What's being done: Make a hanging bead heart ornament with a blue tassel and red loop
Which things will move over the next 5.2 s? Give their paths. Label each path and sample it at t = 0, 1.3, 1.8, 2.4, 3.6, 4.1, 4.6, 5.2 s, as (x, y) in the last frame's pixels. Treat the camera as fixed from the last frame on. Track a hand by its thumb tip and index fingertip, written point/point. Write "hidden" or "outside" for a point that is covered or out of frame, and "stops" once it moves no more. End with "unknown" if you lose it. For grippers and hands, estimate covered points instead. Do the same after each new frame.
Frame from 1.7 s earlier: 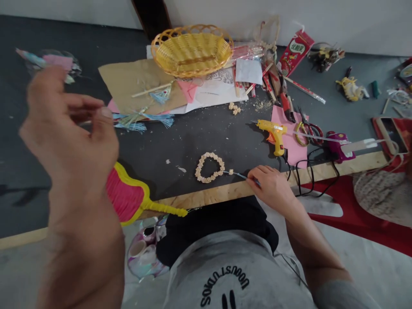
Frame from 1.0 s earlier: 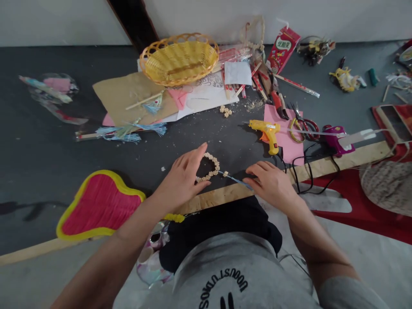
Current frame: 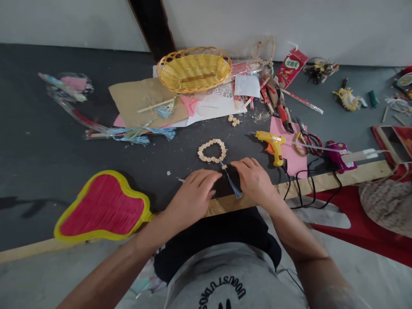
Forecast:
left hand: (209, 188)/(221, 177) (216, 170)/(218, 154) (214, 170)/(214, 152) (215, 169)/(213, 150) (217, 169)/(220, 164) stops
right hand: (242, 171)/(230, 165) (226, 167)/(225, 168) (224, 167)/(224, 168) (226, 168)/(223, 165) (227, 176)/(229, 179) (230, 171)/(223, 162) (234, 172)/(221, 168) (232, 172)/(222, 168)

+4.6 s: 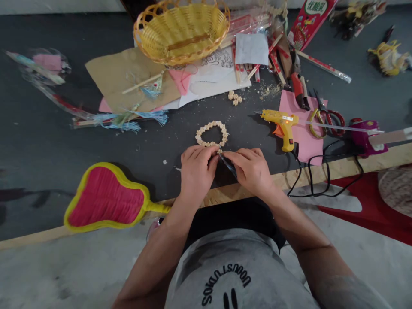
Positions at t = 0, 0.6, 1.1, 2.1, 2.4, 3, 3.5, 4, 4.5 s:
yellow glue gun: (282, 123) (282, 123) (282, 123) (282, 123) (282, 123) (282, 123) (282, 123) (282, 123) (302, 108)
left hand: (216, 155)/(220, 150) (217, 155)/(220, 150) (217, 156)/(219, 150) (210, 155)/(216, 148) (199, 163)/(192, 167) (160, 180)/(164, 179) (155, 187)/(162, 177) (182, 152)/(169, 125) (205, 130)/(206, 101)
right hand: (236, 159)/(221, 155) (234, 160)/(222, 155) (228, 162)/(227, 163) (229, 174)/(237, 175) (277, 143)/(280, 151) (302, 128)/(292, 125) (296, 152)/(285, 141) (282, 137)/(291, 125) (301, 123)/(311, 111)

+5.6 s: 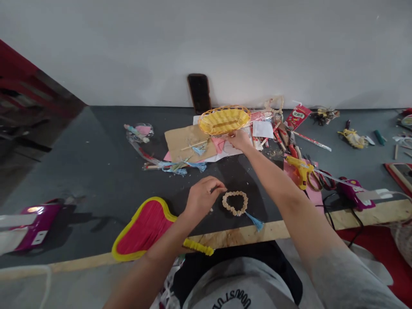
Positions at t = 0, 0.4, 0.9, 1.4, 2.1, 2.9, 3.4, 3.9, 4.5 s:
small white paper square: (263, 129) (263, 129) (263, 129) (263, 129) (263, 129) (263, 129) (263, 129) (269, 110) (273, 110)
clear plastic bag of red-wrapped sticks: (260, 116) (260, 116) (260, 116) (260, 116) (260, 116) (260, 116) (260, 116) (260, 116) (251, 120)
short thin pale thread: hidden (236, 137) (259, 152) (275, 158) hidden hidden hidden hidden hidden
left hand: (223, 186)/(223, 191) (222, 176)/(222, 183) (252, 155)/(253, 143) (274, 168)/(262, 141) (237, 166)/(237, 153) (224, 167)/(228, 157) (221, 164)/(226, 157) stops
right hand: (227, 138)/(228, 140) (235, 137)/(235, 142) (262, 154)/(260, 157) (273, 156)/(273, 163) (318, 124)/(311, 138) (309, 136)/(307, 128) (284, 129)/(282, 124) (275, 120)/(267, 115) (252, 110)/(247, 109)

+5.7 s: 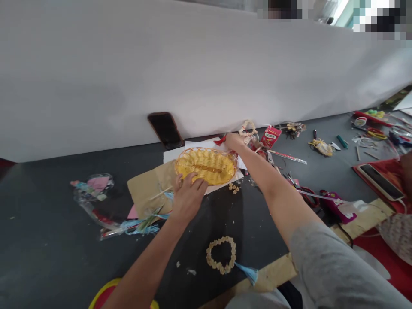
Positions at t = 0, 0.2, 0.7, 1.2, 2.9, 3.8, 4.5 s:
yellow woven basket: (205, 167) (192, 169) (174, 166) stops
small white paper square: (241, 162) (241, 162) (241, 162) (255, 160) hidden hidden hidden
clear plastic bag of red-wrapped sticks: (230, 148) (232, 147) (237, 143) (239, 143) (238, 148) (234, 149) (234, 149)
left hand: (200, 186)/(206, 186) (182, 189)/(189, 186) (171, 184)/(180, 175) (241, 169)/(247, 155) (237, 162)/(235, 145) (239, 200)/(238, 181) (234, 215)/(235, 194)

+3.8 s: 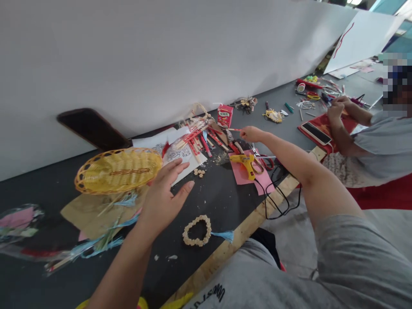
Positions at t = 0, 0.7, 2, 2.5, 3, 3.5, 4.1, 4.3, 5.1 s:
bead heart with blue tassel: (198, 231) (198, 231) (198, 231) (197, 231) (198, 215) (190, 221) (194, 217) (198, 215) (196, 212)
left hand: (192, 181)/(189, 165) (191, 196)/(189, 178) (162, 236)/(168, 236) (140, 234)/(146, 228) (175, 225)/(184, 210) (184, 224)/(183, 222) (191, 211)/(191, 215) (193, 207)/(193, 213) (197, 244)/(206, 229)
right hand: (244, 139)/(242, 140) (222, 148)/(221, 151) (225, 200)/(223, 202) (206, 255)/(200, 241) (210, 211)/(210, 214) (201, 240)/(196, 229) (225, 233)/(218, 229) (234, 238)/(232, 239) (208, 209)/(205, 210)

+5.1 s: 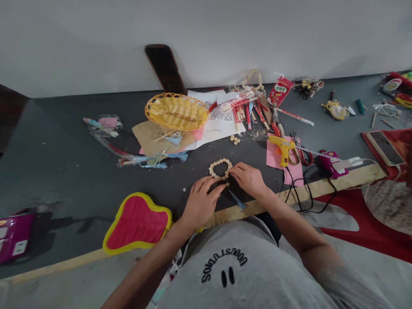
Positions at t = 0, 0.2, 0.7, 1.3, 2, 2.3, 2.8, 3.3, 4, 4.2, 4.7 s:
bead heart with blue tassel: (221, 170) (220, 169) (223, 170) (208, 169) (190, 164) (210, 166) (214, 158) (218, 158) (209, 155) (214, 157) (225, 161)
left hand: (216, 194)/(226, 186) (214, 195)/(225, 185) (216, 168)/(214, 162) (200, 166)/(200, 161) (184, 156)/(183, 150) (206, 159)/(205, 153) (214, 161)/(209, 148) (217, 160)/(213, 152) (207, 157)/(203, 150) (210, 157)/(209, 151) (222, 166)/(224, 158)
right hand: (232, 173)/(229, 173) (237, 172)/(234, 174) (232, 172)/(232, 174) (232, 167)/(230, 168) (218, 169)/(213, 169) (216, 168)/(220, 172) (224, 162)/(225, 169) (230, 159)/(230, 166) (259, 152)/(261, 163) (239, 160)/(235, 165) (224, 172)/(221, 174)

